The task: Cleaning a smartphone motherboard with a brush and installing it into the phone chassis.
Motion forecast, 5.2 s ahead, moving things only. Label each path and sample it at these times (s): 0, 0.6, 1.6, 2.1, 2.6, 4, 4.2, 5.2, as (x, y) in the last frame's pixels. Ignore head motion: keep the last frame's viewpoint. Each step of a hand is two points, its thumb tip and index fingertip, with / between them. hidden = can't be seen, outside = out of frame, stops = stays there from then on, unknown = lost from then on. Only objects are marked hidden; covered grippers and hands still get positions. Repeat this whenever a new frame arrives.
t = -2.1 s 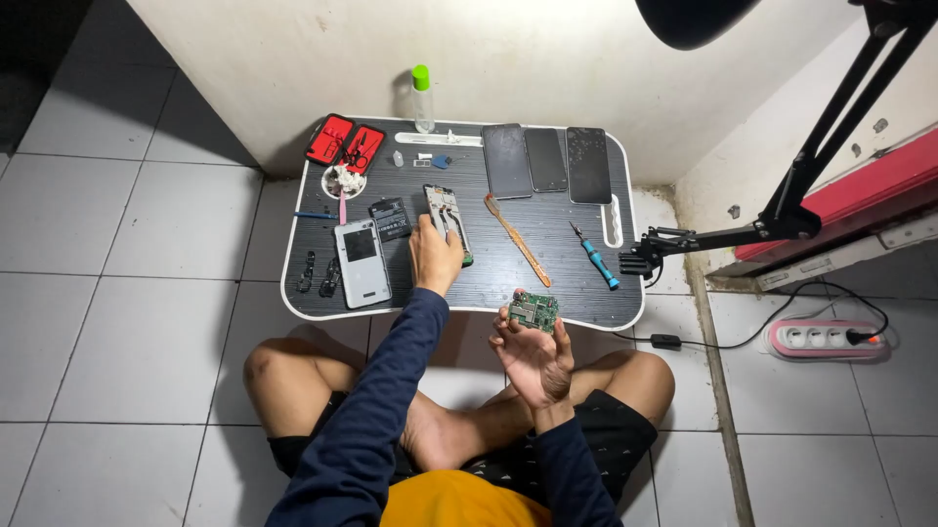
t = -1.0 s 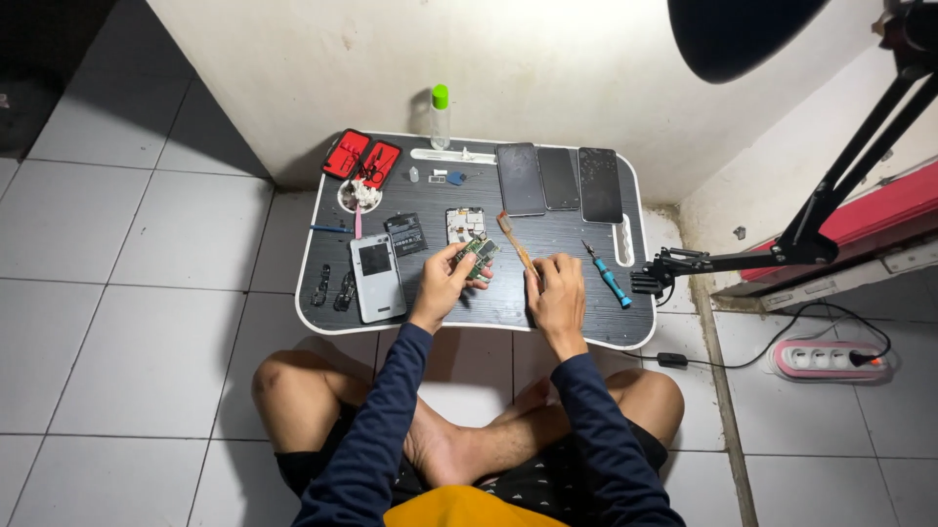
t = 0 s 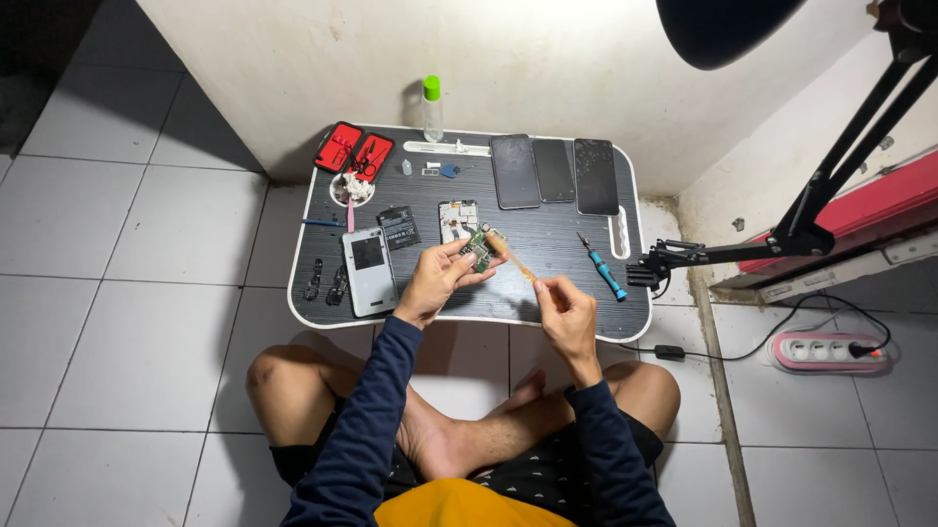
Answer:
green smartphone motherboard: (481, 247) (490, 241) (490, 241) (494, 240) (508, 255) (496, 250) (490, 253) (470, 253)
orange toothbrush: (523, 268) (515, 280) (530, 276) (518, 289) (502, 253) (512, 280) (516, 280) (526, 244)
left hand: (472, 256)/(481, 240) (483, 255)/(497, 238) (476, 252)/(487, 237) (487, 254)/(500, 237) (494, 269)/(504, 257) (483, 255)/(482, 257) (483, 257)/(482, 259) (454, 251)/(459, 243)
right hand: (539, 286)/(533, 291) (532, 297)/(528, 301) (542, 293)/(536, 301) (528, 303)/(524, 311) (496, 279)/(510, 260) (521, 298)/(507, 312) (521, 302)/(506, 318) (522, 262)/(527, 239)

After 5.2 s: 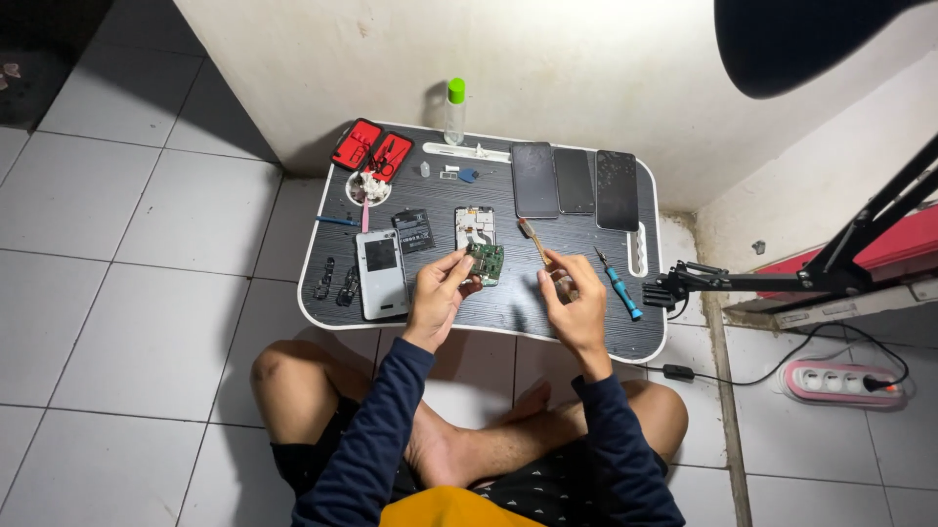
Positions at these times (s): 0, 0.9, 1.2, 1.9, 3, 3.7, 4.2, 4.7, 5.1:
green smartphone motherboard: (485, 261) (500, 263) (491, 236) (475, 207) (512, 228) (521, 288) (528, 288) (529, 288) (542, 278)
open phone chassis: (475, 243) (475, 243) (475, 243) (474, 237) (477, 251) (476, 285) (477, 295) (477, 323) (494, 304)
left hand: (469, 258)/(474, 250) (474, 262)/(478, 261) (468, 266)/(460, 252) (477, 279)/(470, 263) (473, 234)/(468, 203) (475, 268)/(473, 243) (471, 323)/(468, 337) (490, 344)/(484, 339) (495, 320)/(493, 287)
right hand: (539, 273)/(545, 250) (514, 266)/(515, 250) (505, 238)/(504, 231) (487, 201)/(480, 193) (525, 230)/(525, 219) (533, 295)/(537, 286) (539, 294)/(543, 285) (541, 295)/(544, 286) (556, 283)/(560, 272)

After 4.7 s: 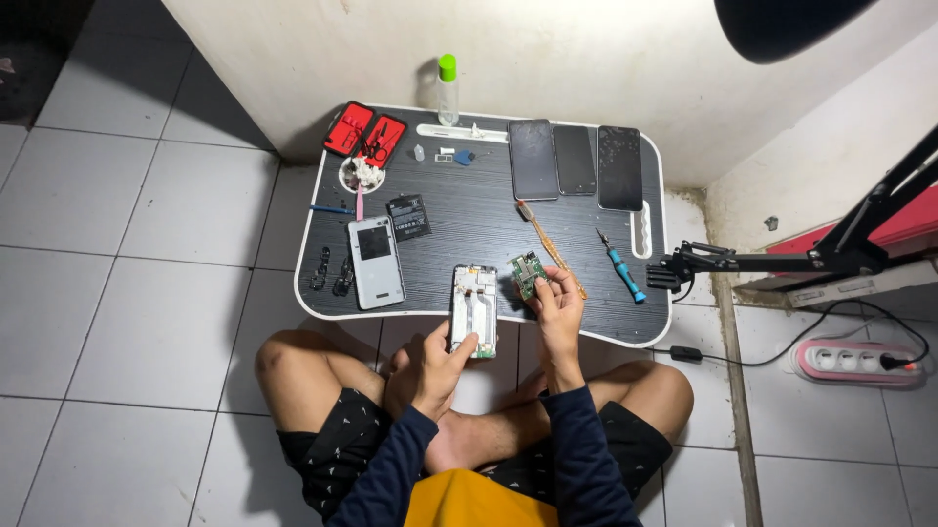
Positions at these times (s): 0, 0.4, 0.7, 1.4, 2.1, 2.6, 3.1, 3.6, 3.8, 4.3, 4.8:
green smartphone motherboard: (528, 274) (539, 263) (531, 218) (491, 196) (489, 197) (485, 193) (488, 197) (489, 196) (488, 195) (490, 197) (495, 198)
open phone chassis: (473, 310) (489, 291) (490, 232) stops
left hand: (486, 331)/(481, 326) (488, 308)/(488, 274) (464, 216)/(506, 217) (471, 212)/(505, 214) (471, 211)/(502, 212) (469, 213)/(500, 211) (468, 212)/(500, 209) (467, 213)/(497, 210) (466, 212)/(498, 212) (468, 215)/(497, 214) (468, 207)/(502, 213)
right hand: (540, 280)/(543, 272) (553, 269)/(558, 258) (547, 221)/(551, 208) (517, 194)/(510, 180) (510, 195)/(504, 182) (505, 190)/(499, 181) (506, 194)/(508, 184) (502, 203)/(508, 184) (506, 208)/(508, 186) (504, 215)/(509, 187) (512, 210)/(514, 187)

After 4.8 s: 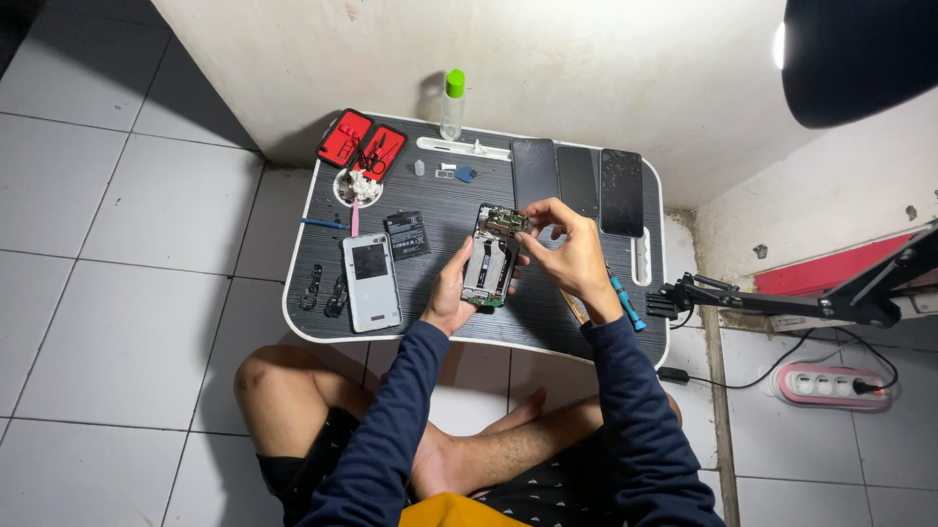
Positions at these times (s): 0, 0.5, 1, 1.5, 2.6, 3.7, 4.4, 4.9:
right hand: (519, 237)/(523, 215) (523, 225)/(520, 221) (518, 211)/(514, 210) (519, 212)/(513, 211) (513, 219)/(510, 209) stops

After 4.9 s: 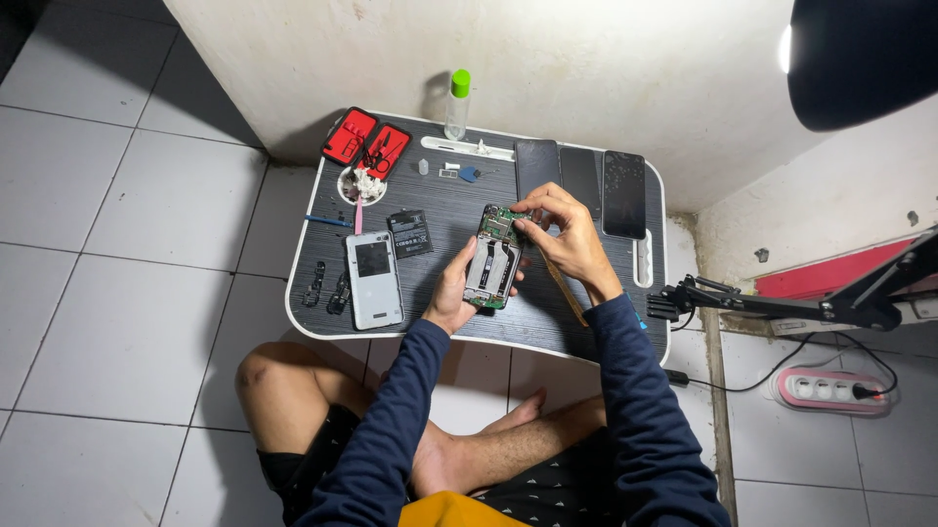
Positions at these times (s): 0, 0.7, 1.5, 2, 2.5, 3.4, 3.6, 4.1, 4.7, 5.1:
green smartphone motherboard: (500, 224) (499, 224) (501, 225) (499, 226) (497, 224) (497, 225) (500, 225) (512, 240) (506, 245) (505, 245)
left hand: (476, 237)/(511, 245) (477, 234)/(509, 242) (477, 235)/(508, 246) (476, 235)/(507, 243) (477, 235)/(507, 241) (475, 234)/(506, 242) (475, 236)/(506, 245) (492, 241)/(508, 239) stops
right hand: (515, 221)/(513, 208) (515, 224)/(510, 211) (514, 224)/(515, 209) (511, 223)/(518, 208) (514, 220)/(517, 211) (513, 222)/(518, 210) (511, 226)/(514, 218) (523, 239)/(524, 236) (519, 245)/(516, 242) (520, 245)/(516, 243)

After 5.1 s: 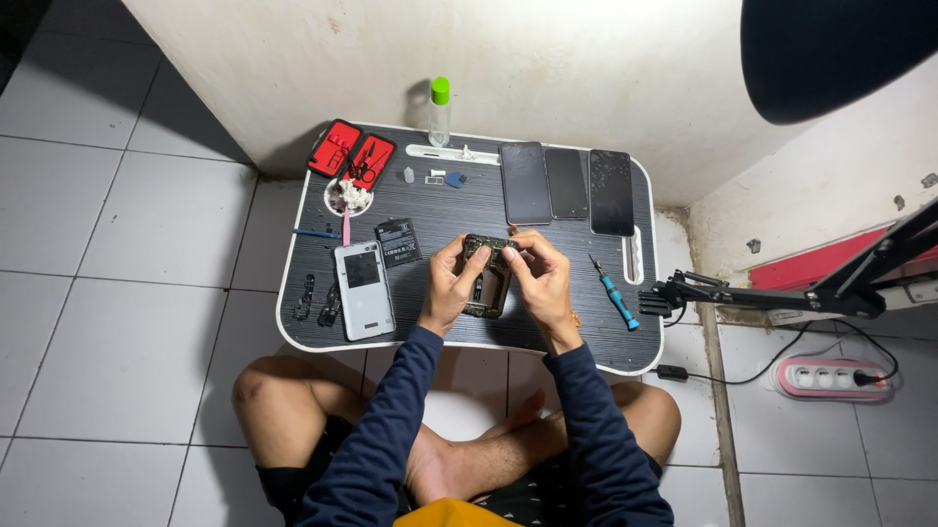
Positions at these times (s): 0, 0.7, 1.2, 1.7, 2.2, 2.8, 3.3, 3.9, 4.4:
left hand: (484, 247)/(492, 251) (479, 246)/(490, 244) (473, 250)/(485, 242) (475, 254)/(479, 255) (475, 254)/(481, 254) (487, 262)/(484, 257) stops

